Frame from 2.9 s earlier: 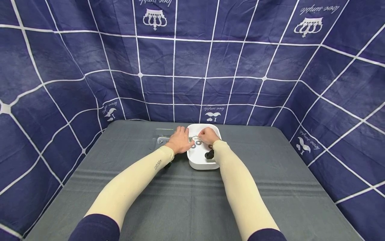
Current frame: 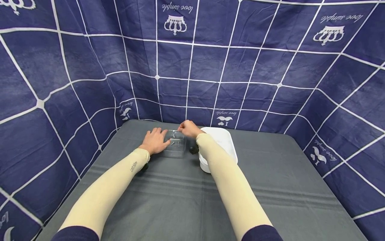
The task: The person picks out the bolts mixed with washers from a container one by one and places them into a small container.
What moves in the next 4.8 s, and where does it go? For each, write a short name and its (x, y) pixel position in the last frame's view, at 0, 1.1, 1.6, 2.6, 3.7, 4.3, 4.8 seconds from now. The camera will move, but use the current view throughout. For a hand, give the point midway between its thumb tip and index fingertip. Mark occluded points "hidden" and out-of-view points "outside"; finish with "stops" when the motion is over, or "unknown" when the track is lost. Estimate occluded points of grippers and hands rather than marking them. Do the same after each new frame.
small silver bolt: (175, 131) (176, 143) (176, 143) hidden hidden hidden hidden
left hand: (165, 136) (165, 136) (165, 136) (176, 133) (191, 134) (198, 135) (201, 137)
right hand: (175, 131) (175, 135) (181, 133) (194, 132) (208, 134) stops

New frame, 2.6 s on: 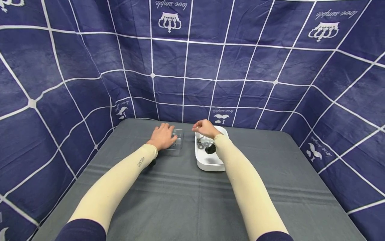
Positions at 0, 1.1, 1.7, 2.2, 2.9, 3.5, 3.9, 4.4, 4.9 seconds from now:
left hand: (172, 131) (187, 132) (194, 133) (197, 135) stops
right hand: (190, 130) (204, 133) (206, 134) (205, 135) (203, 137) (202, 137) stops

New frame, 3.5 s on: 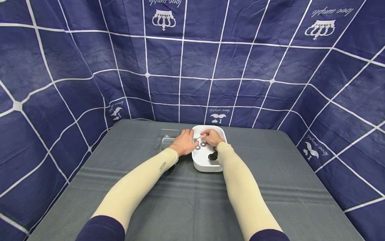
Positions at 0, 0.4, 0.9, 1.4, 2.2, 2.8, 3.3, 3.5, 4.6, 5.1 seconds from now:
small silver bolt: (199, 137) (199, 137) (199, 137) (199, 138) (200, 138) (201, 136) (201, 132) (200, 131) (184, 125) (177, 127)
left hand: (193, 136) (193, 136) (193, 137) (193, 136) (193, 136) (193, 137) (192, 137) (192, 137) (174, 131) (167, 131)
right hand: (199, 138) (199, 138) (199, 139) (199, 140) (200, 140) (201, 138) (202, 133) (201, 132) (185, 126) (178, 127)

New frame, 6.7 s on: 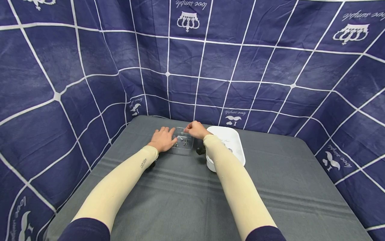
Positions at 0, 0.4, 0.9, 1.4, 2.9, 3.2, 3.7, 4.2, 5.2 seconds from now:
left hand: (173, 133) (173, 133) (173, 133) (177, 132) (199, 132) (203, 133) (207, 135) stops
right hand: (182, 132) (185, 132) (189, 131) (196, 130) (215, 137) (216, 138) (214, 142) (213, 144) (212, 146)

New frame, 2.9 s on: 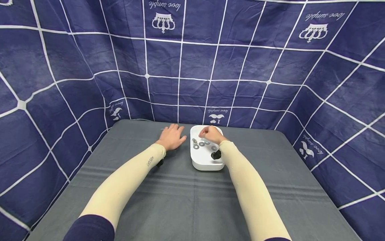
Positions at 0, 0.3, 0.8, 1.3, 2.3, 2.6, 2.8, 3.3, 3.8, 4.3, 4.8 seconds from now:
left hand: (182, 132) (186, 133) (190, 134) stops
right hand: (198, 136) (199, 137) (198, 141) (197, 143) (196, 145) (196, 146) (196, 146) (197, 145) (198, 146) (198, 145) (199, 139)

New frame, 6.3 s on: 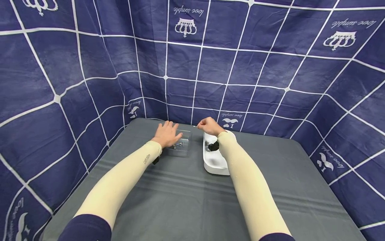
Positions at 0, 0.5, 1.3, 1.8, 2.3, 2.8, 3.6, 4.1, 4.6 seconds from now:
small silver bolt: (196, 127) (187, 128) (182, 131) (181, 143) (181, 143) (181, 143) hidden hidden hidden
left hand: (177, 129) (171, 131) (170, 137) (170, 137) (170, 136) (172, 135) (183, 133) (192, 133) (201, 134)
right hand: (196, 128) (187, 129) (182, 132) (181, 133) (186, 133) (194, 133) (205, 136) (209, 138) (213, 140)

